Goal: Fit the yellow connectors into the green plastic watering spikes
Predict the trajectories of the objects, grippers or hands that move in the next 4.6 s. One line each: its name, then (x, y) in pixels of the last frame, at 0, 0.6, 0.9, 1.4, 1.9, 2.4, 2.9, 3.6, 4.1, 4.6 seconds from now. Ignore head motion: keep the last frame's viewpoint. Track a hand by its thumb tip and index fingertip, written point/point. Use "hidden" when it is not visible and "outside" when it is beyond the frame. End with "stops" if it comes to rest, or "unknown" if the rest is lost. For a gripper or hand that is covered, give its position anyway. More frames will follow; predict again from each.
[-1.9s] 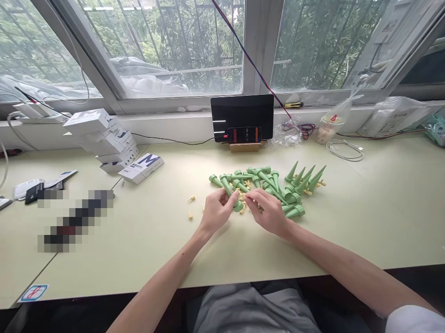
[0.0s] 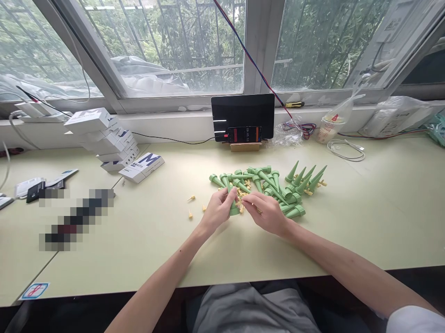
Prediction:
green plastic watering spike: (232, 201) (234, 197) (234, 193) (234, 192) (235, 192) (235, 191) (236, 192) (233, 190) (235, 191) (236, 192)
left hand: (239, 187)/(236, 201) (240, 192)/(243, 194) (244, 196)/(242, 191) (244, 196)/(242, 191) (243, 197)/(243, 191) (244, 197)/(243, 193) (245, 199)/(243, 195) (244, 196)/(241, 191) (244, 196)/(241, 187) (247, 203)/(244, 185)
right hand: (246, 204)/(242, 207) (248, 200)/(242, 199) (249, 198)/(243, 197) (248, 199)/(244, 199) (247, 199)/(244, 200) (246, 199)/(247, 203) (246, 200)/(247, 204) (247, 198)/(240, 197) stops

